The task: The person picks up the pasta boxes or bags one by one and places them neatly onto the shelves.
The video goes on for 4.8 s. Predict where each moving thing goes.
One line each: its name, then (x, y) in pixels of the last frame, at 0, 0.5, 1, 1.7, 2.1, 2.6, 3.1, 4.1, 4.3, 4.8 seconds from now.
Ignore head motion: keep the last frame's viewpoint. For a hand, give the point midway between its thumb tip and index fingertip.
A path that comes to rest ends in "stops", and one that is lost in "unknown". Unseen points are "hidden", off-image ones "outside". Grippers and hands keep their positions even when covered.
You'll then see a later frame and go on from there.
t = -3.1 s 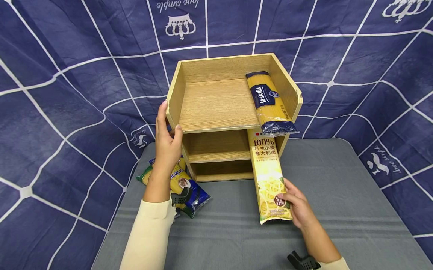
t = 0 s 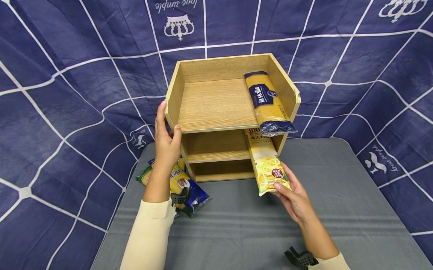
pale yellow pasta bag with Chinese text: (265, 154) (263, 150) (262, 146) (262, 146) (261, 145) stops
left hand: (168, 113) (167, 113) (168, 113) (167, 113) (167, 113) (167, 113) (167, 113) (167, 113) (165, 115) (159, 131)
right hand: (279, 175) (276, 168) (275, 163) (267, 171) (265, 169) (263, 162) (261, 158) (290, 148) (290, 143) (299, 129)

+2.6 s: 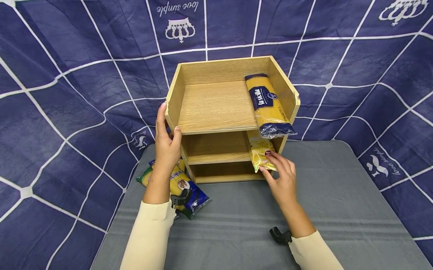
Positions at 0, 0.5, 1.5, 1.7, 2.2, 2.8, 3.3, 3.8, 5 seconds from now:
left hand: (167, 114) (167, 115) (167, 114) (165, 116) (160, 132) (163, 161) (163, 179) (162, 187) (169, 188)
right hand: (262, 164) (261, 160) (289, 150) (290, 145) (298, 131) (303, 111) (303, 98) (296, 92) (293, 94)

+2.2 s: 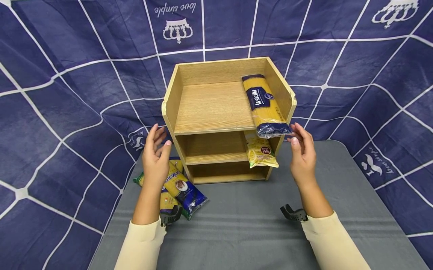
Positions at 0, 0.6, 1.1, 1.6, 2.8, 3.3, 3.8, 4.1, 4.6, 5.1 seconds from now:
blue and yellow Ankara spaghetti bag: (176, 182) (176, 182) (176, 182) (176, 182) (175, 182) (173, 182) (171, 182) (170, 184) (160, 186) (161, 188)
left hand: (157, 132) (160, 161) (161, 179) (160, 188) (167, 188) (164, 195) (161, 199) (158, 199) (144, 199) (147, 203)
right hand: (295, 131) (299, 111) (299, 98) (292, 93) stops

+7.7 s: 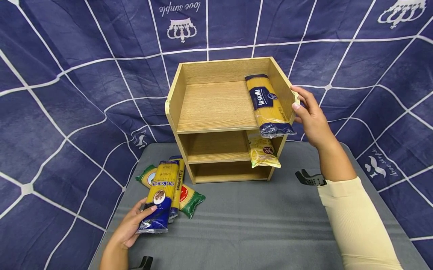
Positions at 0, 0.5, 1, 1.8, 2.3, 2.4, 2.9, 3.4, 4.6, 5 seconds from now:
blue and yellow Ankara spaghetti bag: (160, 193) (161, 192) (157, 188) (148, 177) (148, 175) (147, 174) (145, 169) (144, 164) (149, 152) (156, 150)
left hand: (147, 205) (149, 207) (146, 206) (142, 198) (146, 196) (147, 195) (146, 191) (145, 186) (150, 179) (157, 178)

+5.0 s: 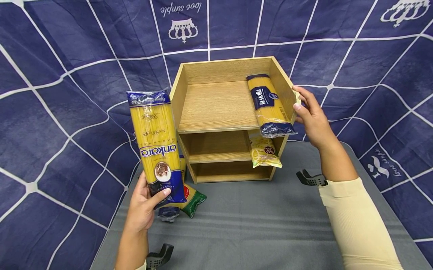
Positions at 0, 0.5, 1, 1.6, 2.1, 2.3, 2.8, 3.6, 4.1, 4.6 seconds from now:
blue and yellow Ankara spaghetti bag: (158, 150) (175, 147) (186, 146) (192, 142) (196, 139) (198, 134) (205, 128) (216, 125) stops
left hand: (158, 178) (170, 176) (178, 172) (183, 165) (185, 160) (188, 156) (196, 150) (208, 139) (199, 139) (208, 157)

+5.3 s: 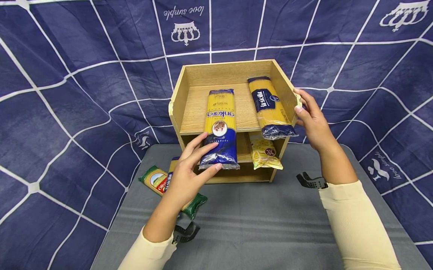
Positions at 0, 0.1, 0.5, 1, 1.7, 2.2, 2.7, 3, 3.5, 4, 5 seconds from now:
blue and yellow Ankara spaghetti bag: (221, 125) (221, 124) (227, 120) (231, 116) (237, 110) (241, 106) stops
left hand: (217, 156) (218, 154) (224, 148) (230, 142) (238, 134) (244, 128) (243, 127) (243, 128) (235, 134) (218, 141) (187, 159)

